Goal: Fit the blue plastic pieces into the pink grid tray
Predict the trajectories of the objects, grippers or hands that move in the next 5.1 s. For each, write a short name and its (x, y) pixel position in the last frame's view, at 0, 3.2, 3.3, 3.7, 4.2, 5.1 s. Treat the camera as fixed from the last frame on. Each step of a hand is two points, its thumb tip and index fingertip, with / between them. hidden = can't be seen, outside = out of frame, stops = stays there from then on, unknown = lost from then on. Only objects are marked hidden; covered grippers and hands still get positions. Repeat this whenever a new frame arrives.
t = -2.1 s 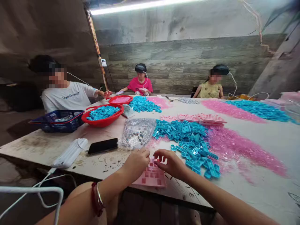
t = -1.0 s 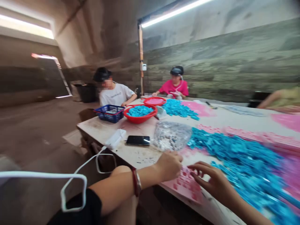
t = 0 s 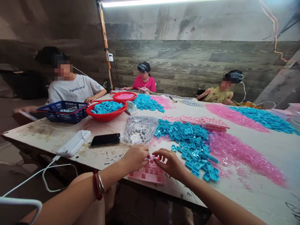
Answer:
left hand: (148, 160)/(148, 160) (142, 158)/(143, 159) (142, 158)/(143, 159) (143, 160)/(145, 156) (147, 159)/(147, 160) (144, 157)/(145, 159)
right hand: (155, 160)/(152, 156) (152, 160)/(151, 168) unknown

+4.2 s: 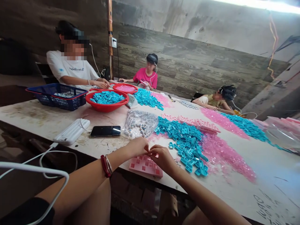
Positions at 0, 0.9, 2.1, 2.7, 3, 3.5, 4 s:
pink grid tray: (146, 164) (146, 164) (152, 167) stops
left hand: (149, 154)/(148, 154) (146, 152)/(146, 154) (151, 155)/(154, 157) (153, 155)/(154, 156) (152, 155)/(153, 159) (152, 156)/(153, 161) (153, 157)/(154, 161)
right hand: (149, 155)/(147, 156) (148, 154)/(149, 160) (152, 160)/(154, 160) stops

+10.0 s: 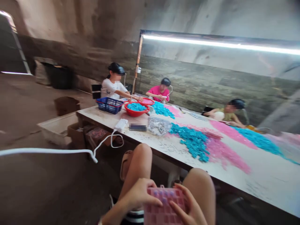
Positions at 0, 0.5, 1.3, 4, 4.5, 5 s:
pink grid tray: (164, 207) (167, 201) (171, 201) (166, 193) (164, 189) (172, 151)
left hand: (164, 212)/(159, 198) (169, 204)/(166, 180) (172, 207)/(164, 182) (162, 193)/(160, 177) (163, 178)/(159, 173) unknown
right hand: (172, 199)/(174, 182) (174, 195)/(184, 171) (174, 205)/(198, 177) unknown

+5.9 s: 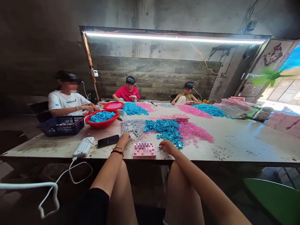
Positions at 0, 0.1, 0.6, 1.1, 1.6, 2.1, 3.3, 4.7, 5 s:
left hand: (132, 137)/(131, 136) (132, 137)/(131, 136) (132, 138)/(133, 137) (138, 148)/(140, 145) (139, 148)/(141, 146) (135, 141)/(139, 140) (138, 137)/(135, 144) (142, 140)/(136, 146) (143, 140)/(137, 146)
right hand: (163, 146)/(159, 146) (162, 146)/(158, 147) (160, 148)/(157, 147) (155, 153)/(154, 152) (157, 152)/(160, 152) (152, 148)/(151, 143) (144, 142)/(145, 139) (139, 148)/(141, 150) (140, 147)/(140, 149)

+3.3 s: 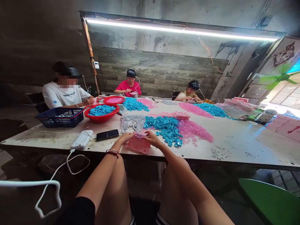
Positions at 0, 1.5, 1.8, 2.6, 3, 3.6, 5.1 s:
pink grid tray: (138, 144) (139, 150) stops
left hand: (137, 133)/(134, 139) (141, 136)/(134, 141) (142, 136)/(135, 141) (139, 134)/(134, 141) (136, 133)/(134, 134) (135, 133)/(136, 127) (138, 142)/(141, 142)
right hand: (143, 138)/(144, 134) (137, 143)/(139, 145) (138, 142)/(138, 144) (139, 144)/(142, 142) (144, 143)/(141, 141) (145, 137)/(143, 133) (143, 143)/(142, 143)

